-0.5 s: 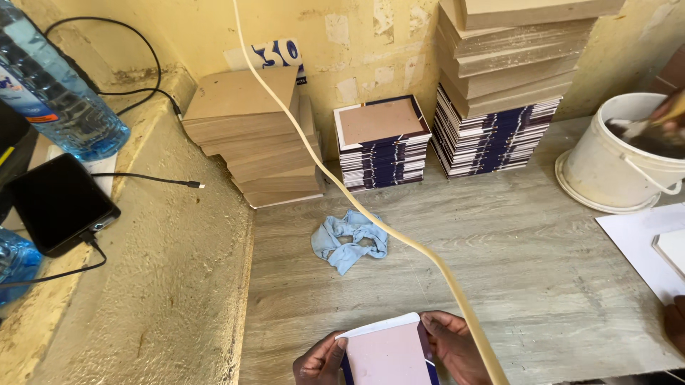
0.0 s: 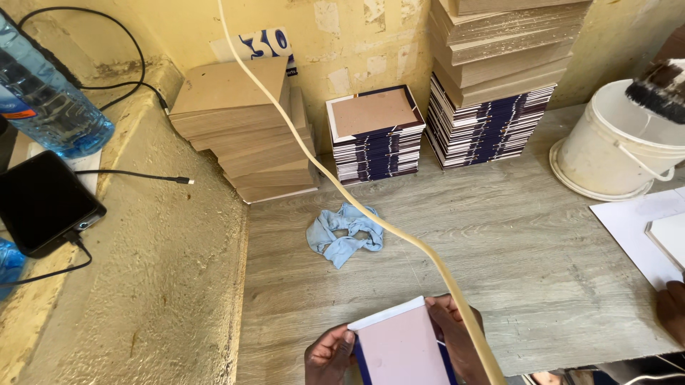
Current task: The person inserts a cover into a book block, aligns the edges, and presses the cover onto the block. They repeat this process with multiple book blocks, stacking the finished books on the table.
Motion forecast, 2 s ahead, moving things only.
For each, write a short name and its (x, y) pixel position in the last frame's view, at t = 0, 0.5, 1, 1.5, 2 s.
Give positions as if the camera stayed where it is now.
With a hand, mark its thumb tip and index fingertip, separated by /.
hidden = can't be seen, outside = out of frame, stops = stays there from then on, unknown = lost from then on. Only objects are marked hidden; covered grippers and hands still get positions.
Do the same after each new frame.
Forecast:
navy book cover with pinkish board and white flap: (399, 348) (401, 344) (402, 348) (393, 353) (393, 362)
left hand: (350, 340)/(349, 330) (347, 324)/(345, 313) (350, 330)/(359, 327) (350, 340)/(354, 341) (356, 351)/(365, 353)
right hand: (426, 312)/(426, 320) (436, 306)/(433, 311) (437, 309)/(436, 313) (427, 310)/(424, 318) (413, 330)/(421, 348)

